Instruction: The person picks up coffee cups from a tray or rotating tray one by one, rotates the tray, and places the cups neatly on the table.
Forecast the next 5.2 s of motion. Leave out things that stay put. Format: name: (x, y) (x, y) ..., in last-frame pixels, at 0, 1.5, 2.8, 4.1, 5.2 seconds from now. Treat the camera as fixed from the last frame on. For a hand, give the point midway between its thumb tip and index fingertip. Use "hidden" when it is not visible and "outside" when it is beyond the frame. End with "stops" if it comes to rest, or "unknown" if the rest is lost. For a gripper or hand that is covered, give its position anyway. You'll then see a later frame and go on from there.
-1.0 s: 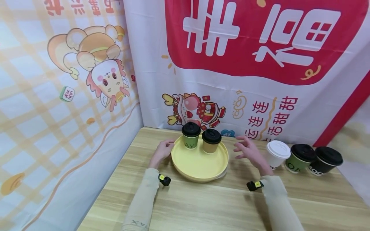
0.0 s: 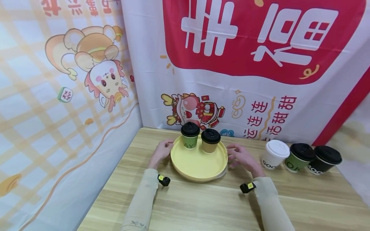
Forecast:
left hand: (171, 142) (172, 143) (183, 162) (181, 171) (179, 162)

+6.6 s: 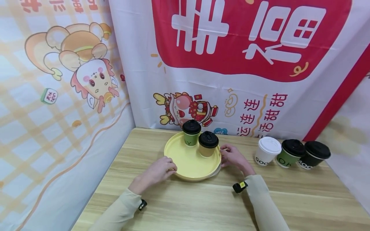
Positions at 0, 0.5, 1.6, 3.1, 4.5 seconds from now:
brown paper cup with black lid: (208, 144) (208, 146) (209, 146) (209, 150) (209, 152)
green paper cup with black lid: (191, 133) (194, 133) (194, 133) (200, 134) (202, 134)
left hand: (174, 172) (171, 169) (182, 177) (173, 172) (180, 176)

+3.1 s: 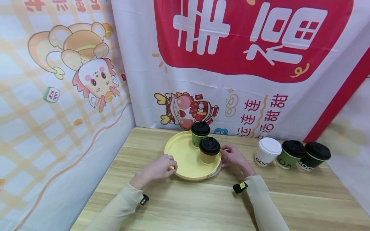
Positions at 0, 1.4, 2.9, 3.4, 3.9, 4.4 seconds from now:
left hand: (173, 171) (180, 176) (175, 151) (170, 145) (165, 141) (167, 140)

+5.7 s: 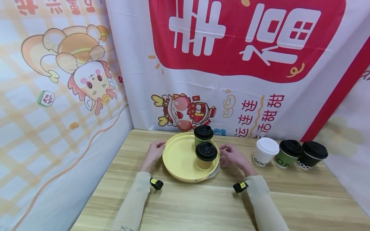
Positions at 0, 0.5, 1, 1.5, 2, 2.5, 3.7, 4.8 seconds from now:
brown paper cup with black lid: (206, 156) (206, 156) (206, 156) (205, 156) (204, 156) (204, 157) (215, 155) (248, 158)
right hand: (217, 150) (217, 144) (212, 142) (200, 147) (197, 151) (197, 152) (210, 147) (247, 149)

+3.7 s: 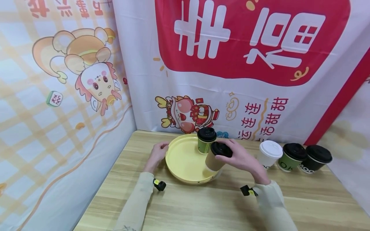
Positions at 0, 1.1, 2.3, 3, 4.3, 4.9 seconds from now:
brown paper cup with black lid: (218, 157) (251, 160) (292, 174) (303, 174) (315, 176) (316, 177)
right hand: (214, 149) (250, 151) (290, 162) (302, 162) (313, 165) (316, 157)

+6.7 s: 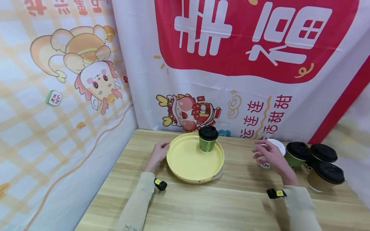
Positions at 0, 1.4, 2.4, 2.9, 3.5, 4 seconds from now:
left hand: (168, 143) (168, 143) (166, 143) (165, 145) (174, 155) (176, 163)
right hand: (252, 144) (220, 155) stops

